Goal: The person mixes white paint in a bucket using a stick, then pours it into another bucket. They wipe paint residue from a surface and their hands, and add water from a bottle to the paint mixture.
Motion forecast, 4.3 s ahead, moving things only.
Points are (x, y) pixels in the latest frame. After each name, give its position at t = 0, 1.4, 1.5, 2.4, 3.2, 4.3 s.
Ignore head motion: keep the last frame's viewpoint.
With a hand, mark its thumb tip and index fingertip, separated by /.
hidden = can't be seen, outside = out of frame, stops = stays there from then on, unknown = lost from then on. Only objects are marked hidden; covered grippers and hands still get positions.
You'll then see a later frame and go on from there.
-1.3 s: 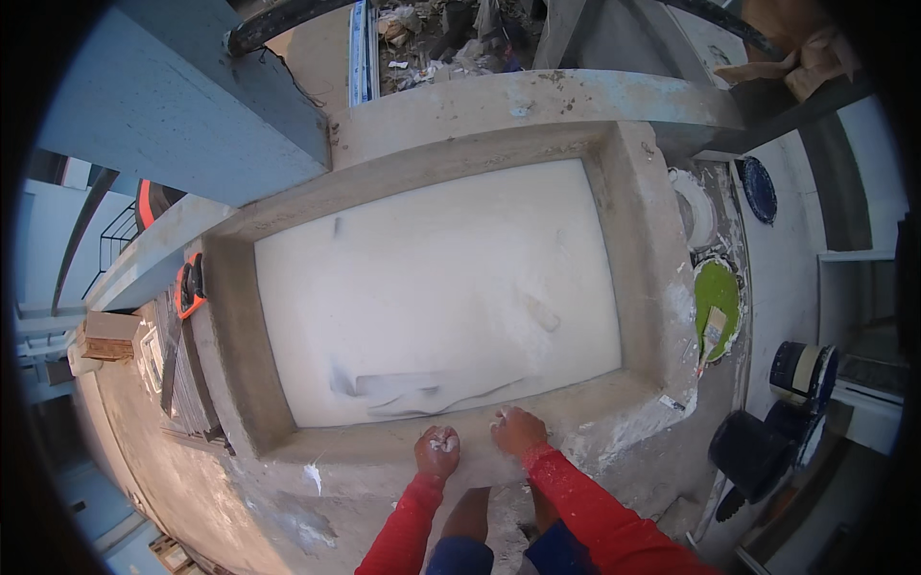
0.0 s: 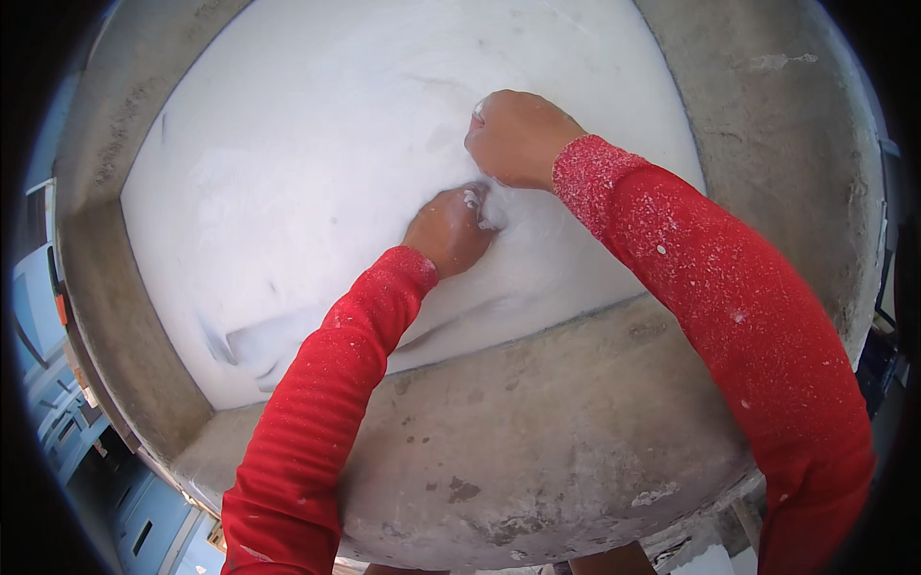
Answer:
left hand: (492, 216)/(480, 205) (452, 244)/(445, 253) (449, 239)/(445, 252) (419, 261)/(426, 228) (452, 229)/(464, 221) (411, 239)/(427, 247)
right hand: (469, 148)/(482, 156) (454, 282)/(450, 275) (456, 282)/(454, 274) (473, 213)/(467, 194) (451, 203)/(484, 198) (416, 256)/(408, 254)

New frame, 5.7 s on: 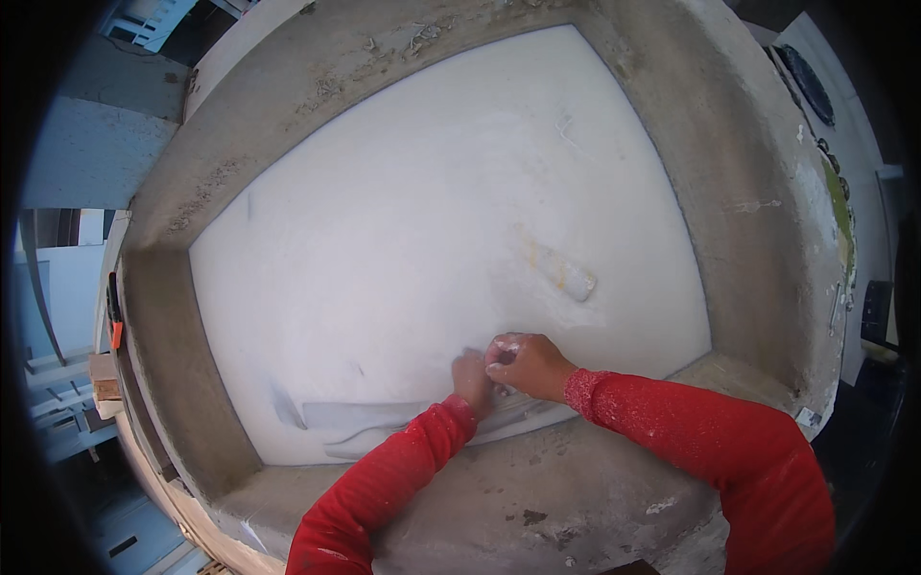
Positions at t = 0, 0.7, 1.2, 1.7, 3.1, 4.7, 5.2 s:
left hand: (488, 360)/(488, 358) (511, 334)/(516, 325) (530, 436)/(533, 402) (488, 513)/(498, 451) outside unknown
right hand: (495, 368)/(494, 365) (543, 330)/(539, 347) (519, 395)/(517, 390) (530, 466)/(501, 408) outside/(642, 564) unknown

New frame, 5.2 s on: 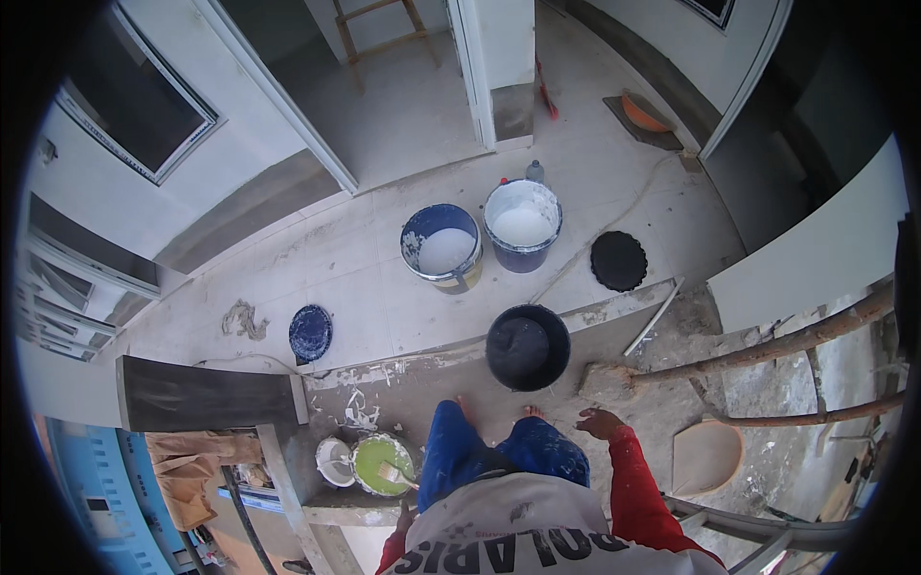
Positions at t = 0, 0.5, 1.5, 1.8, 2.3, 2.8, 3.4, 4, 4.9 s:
blue paint bucket with cream label: (442, 247) (442, 247) (419, 256) stops
blue bucket coated white inside: (522, 224) (522, 224) (522, 224) (522, 224) (522, 224) (502, 234) (500, 234) (494, 220) (494, 224)
left hand: (416, 505)/(413, 510) (331, 460)/(325, 468) (401, 233)/(402, 234) (405, 226)/(404, 232) (412, 226)/(409, 228) (482, 198)/(477, 215) (482, 201)/(476, 208) stops
right hand: (570, 431)/(570, 420) (555, 427)/(571, 430) (442, 295)/(448, 309) (440, 297)/(447, 304) (466, 304)/(465, 312) (532, 272)/(531, 283) (527, 277)/(520, 278) (521, 268)/(515, 270) (521, 273)/(514, 273)

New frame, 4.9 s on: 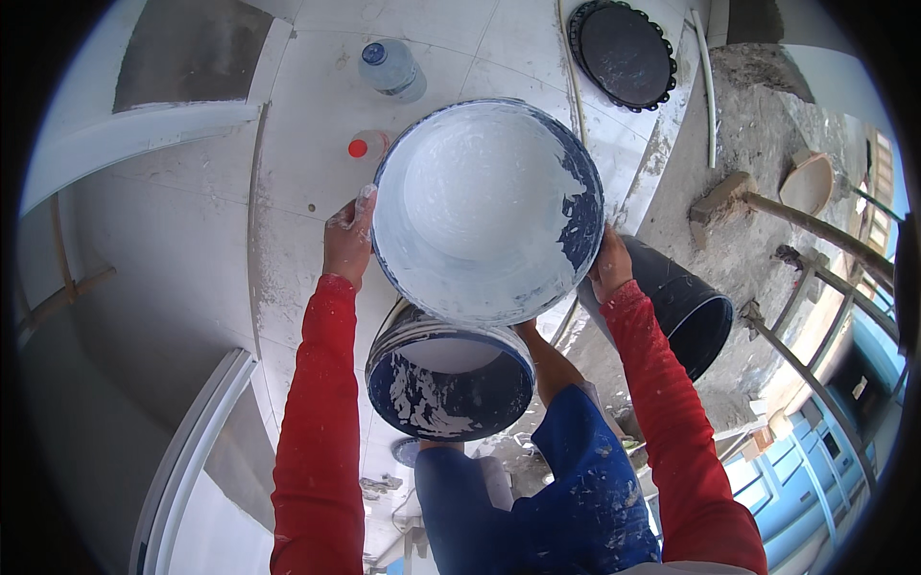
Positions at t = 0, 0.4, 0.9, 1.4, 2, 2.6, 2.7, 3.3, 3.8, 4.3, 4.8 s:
blue bucket coated white inside: (486, 211) (489, 209) (489, 209) (489, 209) (489, 209) (489, 209) (489, 209) (489, 209) (526, 231) (525, 222) (525, 222)
black plastic bucket: (676, 309) (676, 309) (657, 313) (698, 261) (706, 264) (711, 276) stops
left hand: (370, 182)/(375, 192) (315, 325)/(319, 314) (515, 463)/(513, 462) (589, 483)/(589, 480) (665, 432)/(660, 434) (671, 421)/(666, 425) (665, 420)/(658, 424) (457, 424)/(465, 399) (461, 418)/(472, 404) (459, 416)/(471, 403) (455, 409)/(467, 397)
right hand: (602, 218)/(581, 219) (629, 277)/(632, 269) (689, 305)/(673, 289) (751, 235)/(740, 215) (760, 260)/(753, 243) (764, 310)/(764, 287) (756, 346)/(754, 322) (598, 197)/(586, 183) (590, 253)/(592, 227) (652, 353)/(644, 339) (735, 395)/(732, 365)

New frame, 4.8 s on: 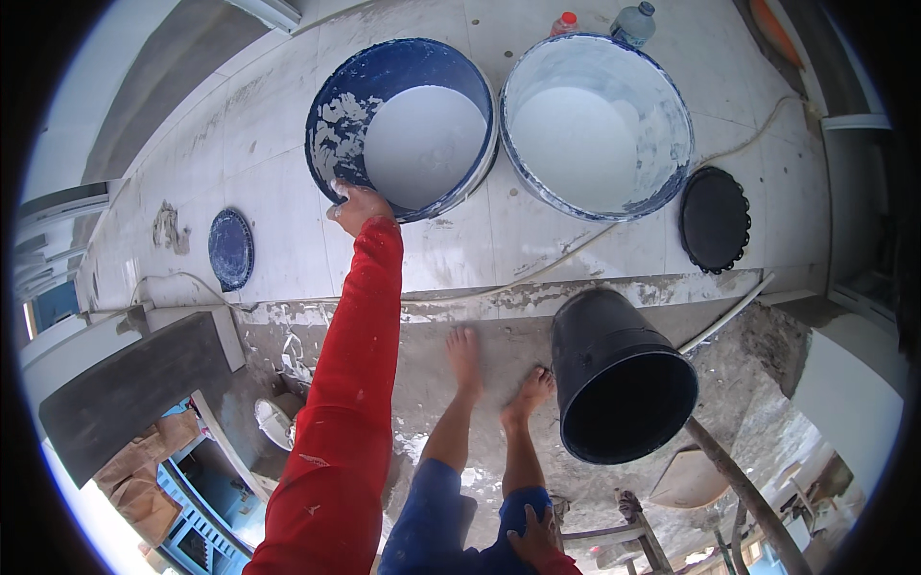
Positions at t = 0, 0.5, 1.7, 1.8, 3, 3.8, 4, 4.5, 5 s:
left hand: (330, 183)/(337, 208) (353, 206)/(372, 213) (368, 205)/(371, 206) (369, 208)/(365, 205) (513, 218)/(501, 220) (565, 202)/(537, 192) (557, 211)/(532, 196) (537, 221)/(525, 212) (388, 524)/(391, 519)
right hand: (506, 534)/(529, 507) (508, 527)/(529, 501) (509, 523)/(529, 501) (508, 523)/(527, 500) (510, 517)/(529, 496) (519, 518)/(536, 498) (514, 515)/(534, 496) (521, 511)/(541, 492) (527, 507)/(543, 489)

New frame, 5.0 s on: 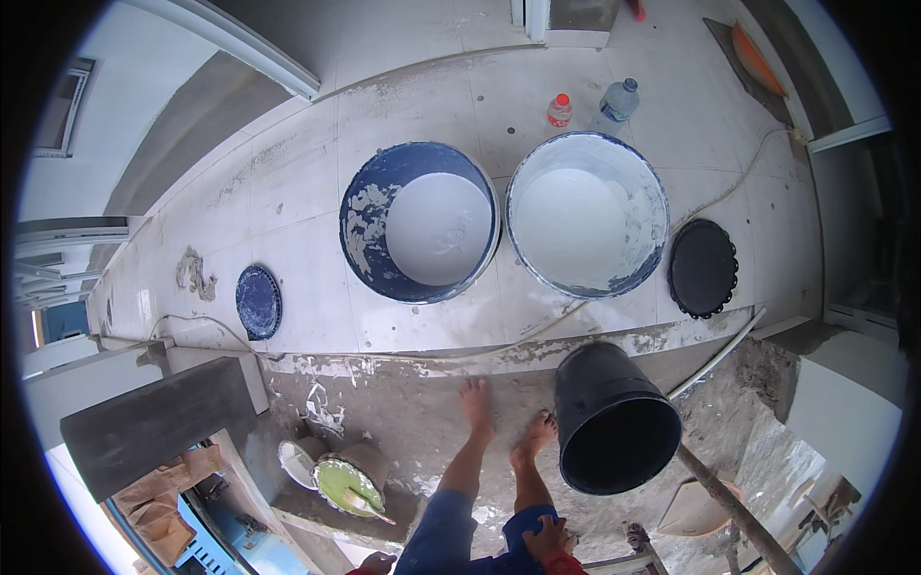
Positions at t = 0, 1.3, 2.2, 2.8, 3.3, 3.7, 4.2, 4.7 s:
clear water bottle with blue cap: (617, 105) (617, 105) (617, 105) (617, 105) (617, 105) (617, 105) (617, 105) (609, 83)
left hand: (400, 552)/(403, 548) (277, 446)/(284, 432) (173, 182)/(176, 189) outside outside outside (623, 86)/(650, 104) (614, 62)/(626, 64)
right hand: (528, 533)/(543, 518) (549, 474)/(554, 484) (307, 288)/(331, 301) (321, 231)/(336, 254) (425, 12)/(436, 30) (395, 38)/(392, 59) outside/(388, 7) outside/(395, 7)

